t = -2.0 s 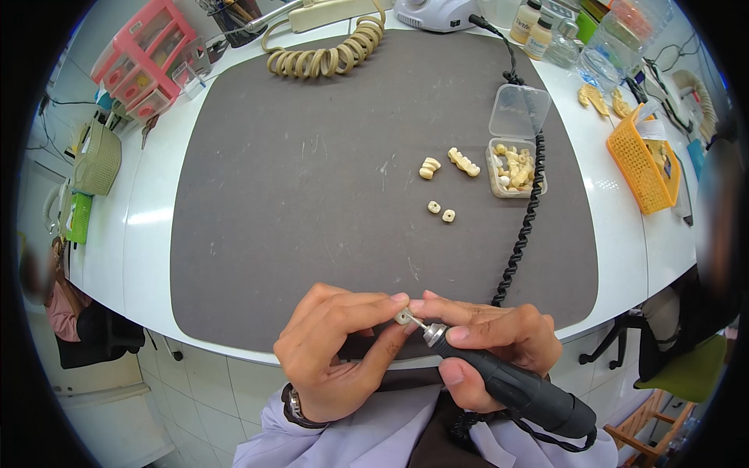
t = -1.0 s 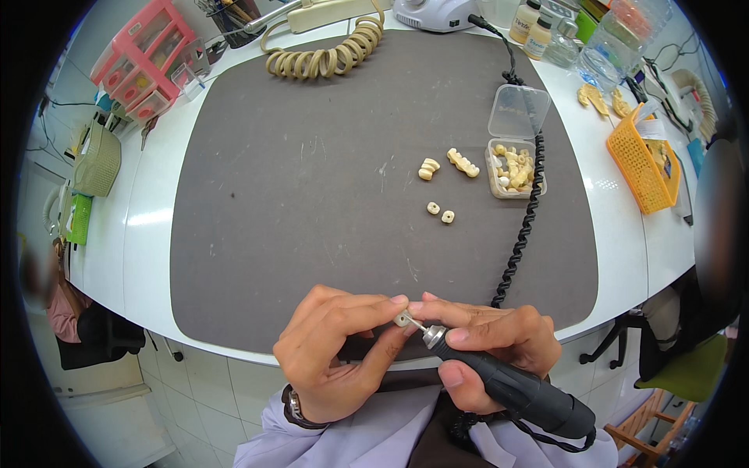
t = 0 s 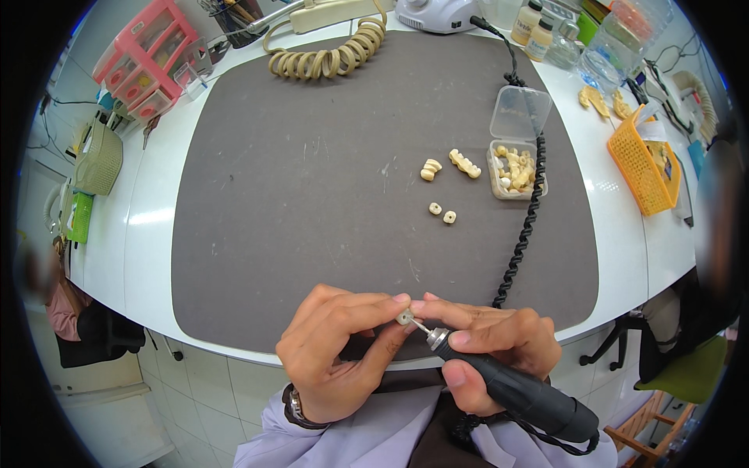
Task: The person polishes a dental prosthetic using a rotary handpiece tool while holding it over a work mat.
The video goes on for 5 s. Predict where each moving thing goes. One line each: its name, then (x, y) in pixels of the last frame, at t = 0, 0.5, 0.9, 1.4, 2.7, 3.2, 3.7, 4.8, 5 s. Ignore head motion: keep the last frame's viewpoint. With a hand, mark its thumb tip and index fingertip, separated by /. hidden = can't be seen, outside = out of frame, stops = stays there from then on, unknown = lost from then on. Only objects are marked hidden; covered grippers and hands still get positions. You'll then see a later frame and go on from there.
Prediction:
black rotary handpiece: (514, 385) (516, 386) (515, 384) (516, 385) (545, 372) (534, 374) (516, 379) (503, 393) (502, 393)
right hand: (434, 366)/(453, 337) (438, 367)/(454, 338) (438, 368)/(456, 339) (437, 367)/(457, 340) (505, 364)/(521, 321) (484, 367)/(510, 323) (450, 367)/(471, 332) (432, 382)/(459, 350) (429, 380)/(458, 350)

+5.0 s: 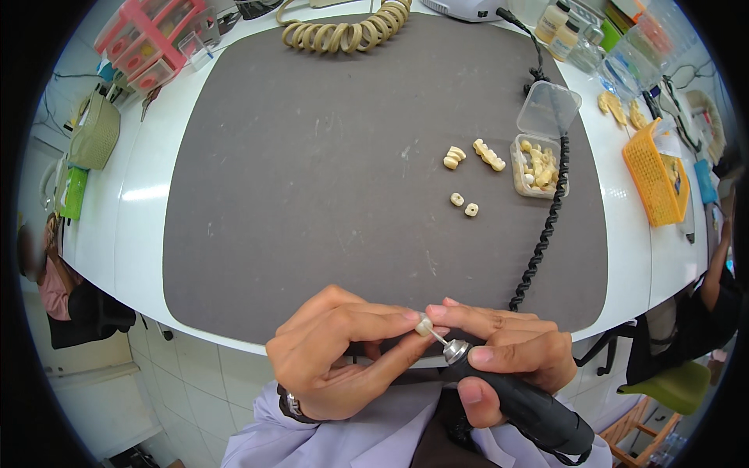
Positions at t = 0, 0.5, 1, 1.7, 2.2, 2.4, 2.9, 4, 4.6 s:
small ivory dental crown: (424, 326) (425, 329) (426, 328) (424, 326) (433, 325) (432, 333) stops
black rotary handpiece: (522, 398) (519, 403) (518, 399) (520, 401) (541, 386) (544, 381) hidden (541, 375) (547, 373)
left hand: (416, 328)/(405, 316) (421, 332)/(404, 318) (422, 331)/(406, 318) (431, 328)/(407, 317) (428, 333)/(429, 302) (431, 341)/(433, 306) (434, 350)/(437, 319) stops
right hand: (446, 382)/(480, 353) (445, 384)/(474, 357) (444, 380)/(473, 355) (444, 382)/(477, 355) (487, 374)/(511, 337) (492, 375)/(510, 337) unknown

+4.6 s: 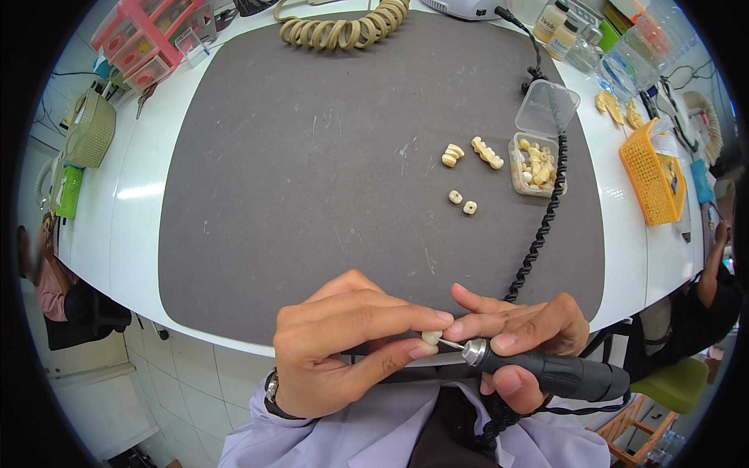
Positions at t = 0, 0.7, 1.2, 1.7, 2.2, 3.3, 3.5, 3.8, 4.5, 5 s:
black rotary handpiece: (547, 371) (550, 367) (545, 368) (546, 367) (553, 366) (541, 388) (554, 377) (546, 380) stops
right hand: (489, 370)/(504, 340) (496, 366)/(505, 340) (489, 365)/(496, 337) (488, 360)/(496, 337) (506, 367)/(518, 333) (508, 407)/(534, 348) (524, 389)/(540, 332) (492, 386)/(515, 345) (480, 396)/(507, 351) (488, 387)/(509, 346)

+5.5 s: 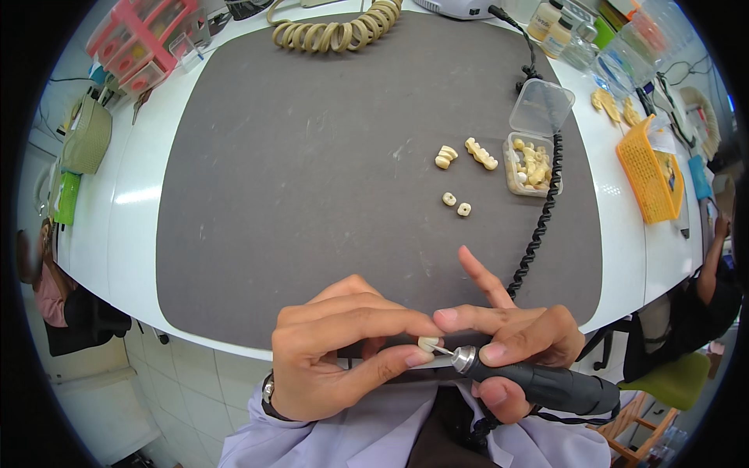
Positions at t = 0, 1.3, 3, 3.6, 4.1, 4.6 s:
right hand: (480, 386)/(502, 346) (490, 389)/(506, 350) (480, 387)/(497, 350) (498, 387)/(513, 343) (484, 388)/(500, 348) (481, 388)/(500, 348)

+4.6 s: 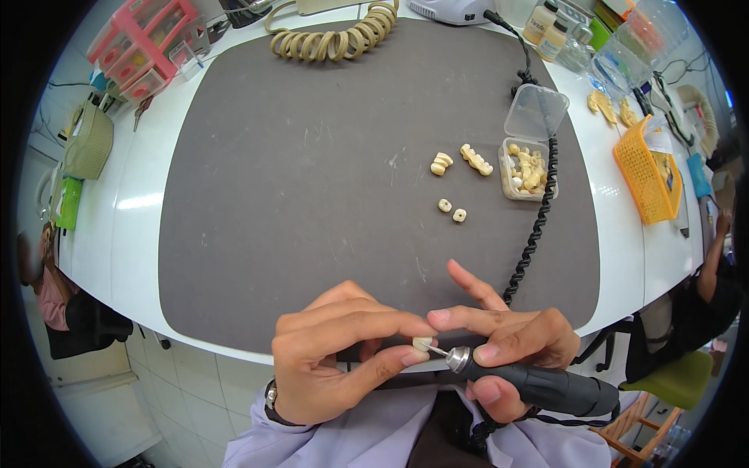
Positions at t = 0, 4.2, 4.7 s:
small ivory dental crown: (421, 344) (346, 290) (346, 290)
black rotary handpiece: (534, 383) (475, 351) (470, 357)
right hand: (476, 389)/(496, 350) (407, 285)/(432, 260) (409, 288)/(435, 269)

